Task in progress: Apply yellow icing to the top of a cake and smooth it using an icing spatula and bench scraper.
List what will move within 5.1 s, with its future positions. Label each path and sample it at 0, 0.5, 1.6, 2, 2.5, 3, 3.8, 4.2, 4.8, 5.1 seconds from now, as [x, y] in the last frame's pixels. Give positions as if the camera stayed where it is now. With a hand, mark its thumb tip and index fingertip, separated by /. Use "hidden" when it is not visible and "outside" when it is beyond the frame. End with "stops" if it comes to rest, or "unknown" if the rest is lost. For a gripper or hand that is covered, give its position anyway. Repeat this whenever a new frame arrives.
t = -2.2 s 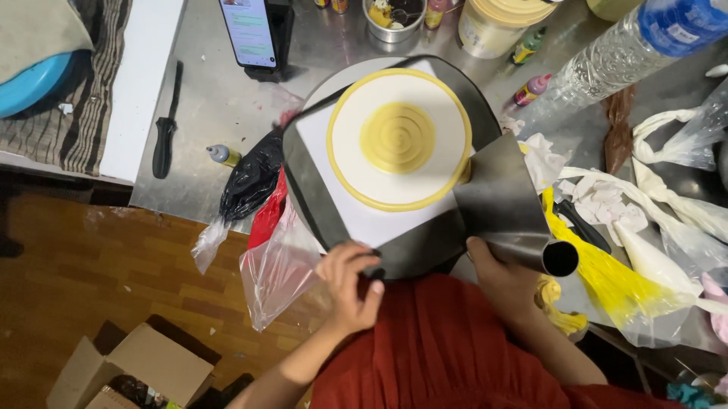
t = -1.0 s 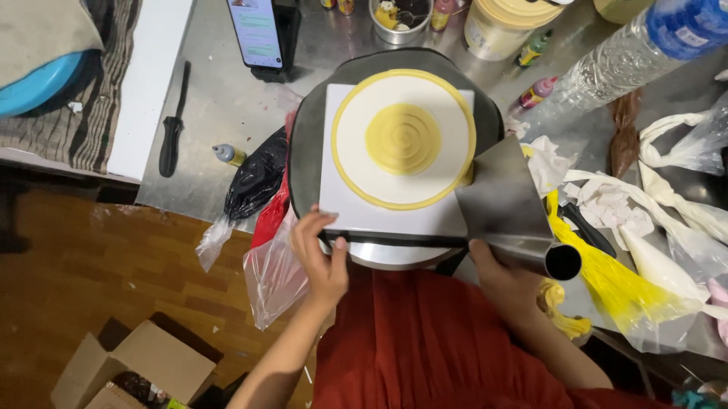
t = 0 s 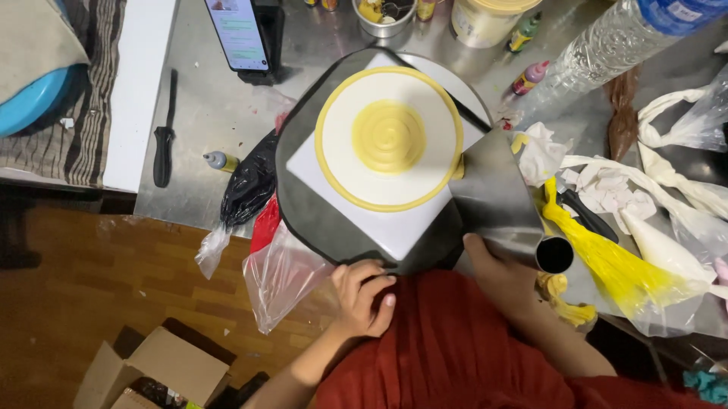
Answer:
left hand: [386, 288]/[383, 272] [370, 267]/[363, 252] [318, 226]/[295, 203] [375, 290]/[367, 271] [351, 266]/[341, 249] [326, 240]/[311, 216] [337, 244]/[319, 223] [385, 302]/[381, 291] [377, 293]/[374, 283] [355, 268]/[349, 255]

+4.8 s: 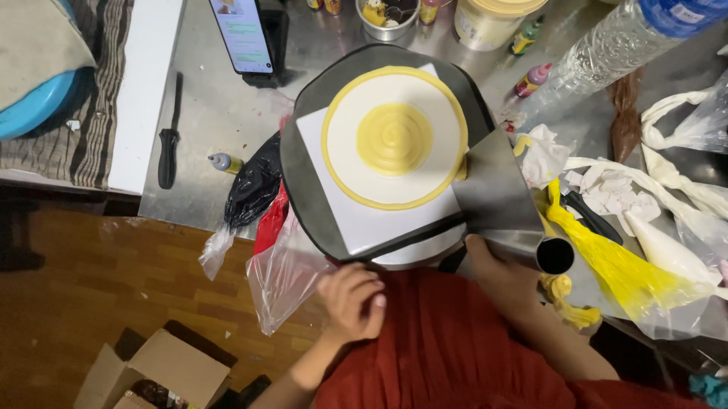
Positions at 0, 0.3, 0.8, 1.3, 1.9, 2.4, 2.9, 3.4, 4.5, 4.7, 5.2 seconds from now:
metal bench scraper: [505, 202] [503, 200] [503, 201] [503, 199] [501, 212] [622, 237] [586, 331] outside outside outside [198, 356]
yellow and white cake on turntable with dark tray: [391, 151] [389, 151] [388, 151] [390, 153] [387, 151] [382, 152] [376, 155] [383, 161] [397, 152] stops
left hand: [379, 294]/[377, 283] [358, 269]/[352, 255] [353, 265]/[351, 255] [371, 278]/[371, 274] [438, 319]/[447, 313] [388, 290]/[383, 272] [360, 287]/[359, 261] [377, 309]/[377, 286] outside [404, 391]/[427, 388] [192, 330]/[218, 310]
right hand: [471, 238]/[478, 229] [469, 238]/[475, 229] [468, 240]/[476, 239] [468, 240]/[476, 239] [467, 253]/[467, 256] [583, 275]/[641, 246] [569, 357]/[585, 327] outside outside outside/[436, 407] [479, 271]/[487, 265]

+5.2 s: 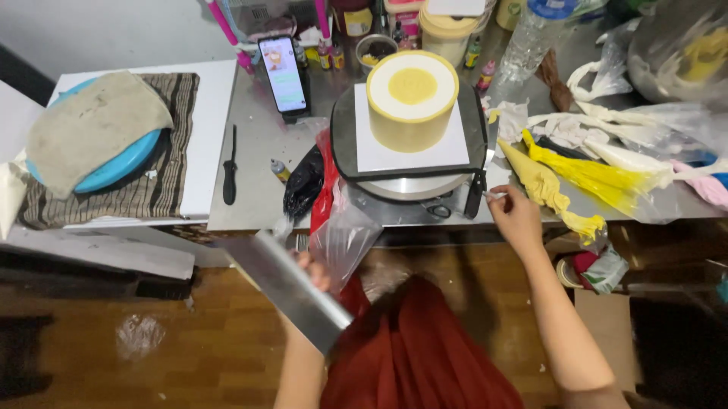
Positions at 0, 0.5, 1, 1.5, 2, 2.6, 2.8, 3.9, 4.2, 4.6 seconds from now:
metal bench scraper: [284, 291] [241, 314] [272, 261] [307, 230] [332, 253] [328, 269] [338, 270] [595, 159] [659, 125] [633, 76]
black-handled icing spatula: [477, 187] [484, 174] [555, 169] [388, 279] [372, 252] [563, 186] [535, 162] [476, 172] stops
left hand: [279, 267]/[298, 248] [227, 312]/[241, 306] [236, 263]/[236, 245] [268, 233]/[277, 220] [294, 257]/[286, 231] [284, 262]/[290, 242] [294, 259]/[302, 237] [582, 204]/[581, 184] [588, 173]/[585, 133] [440, 202]/[439, 197]
right hand: [489, 197]/[494, 194] [471, 179]/[494, 186] [535, 217]/[543, 207] [440, 300]/[433, 271] [423, 266]/[420, 243] [550, 231]/[572, 219] [519, 213]/[542, 193] [580, 229]/[551, 217] [658, 169]/[635, 142] [618, 101]/[618, 84]

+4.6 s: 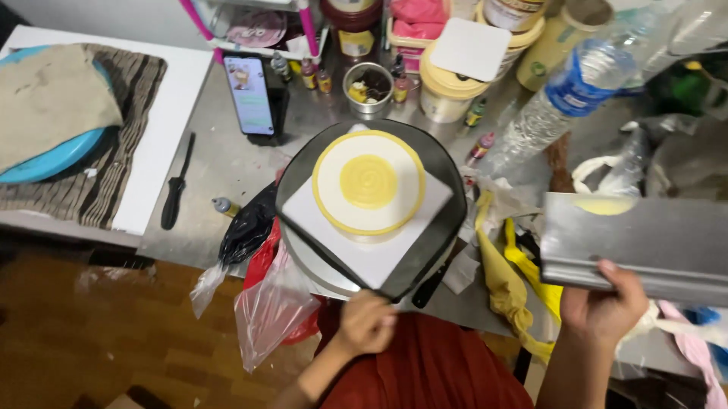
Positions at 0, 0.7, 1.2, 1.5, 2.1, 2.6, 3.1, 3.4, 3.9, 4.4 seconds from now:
metal bench scraper: [637, 243] [473, 206] [469, 202] [472, 202] [483, 207] [478, 209] [487, 212] [490, 213] [480, 215] [493, 215]
left hand: [388, 311]/[388, 307] [279, 203]/[286, 191] [281, 202]/[289, 190] [292, 213]/[300, 204] [294, 241]/[301, 239] [317, 259]/[319, 254] [328, 263]/[314, 247] [340, 276]/[328, 261] [316, 258]/[301, 241] [347, 292]/[340, 281]
right hand: [611, 267]/[619, 242] [456, 235]/[481, 217] [448, 234]/[462, 222] [450, 235]/[471, 222] [456, 239]/[474, 230] [453, 242]/[468, 237] [459, 244]/[479, 236] [458, 247]/[476, 242] [453, 247]/[469, 241] [454, 251]/[466, 246]

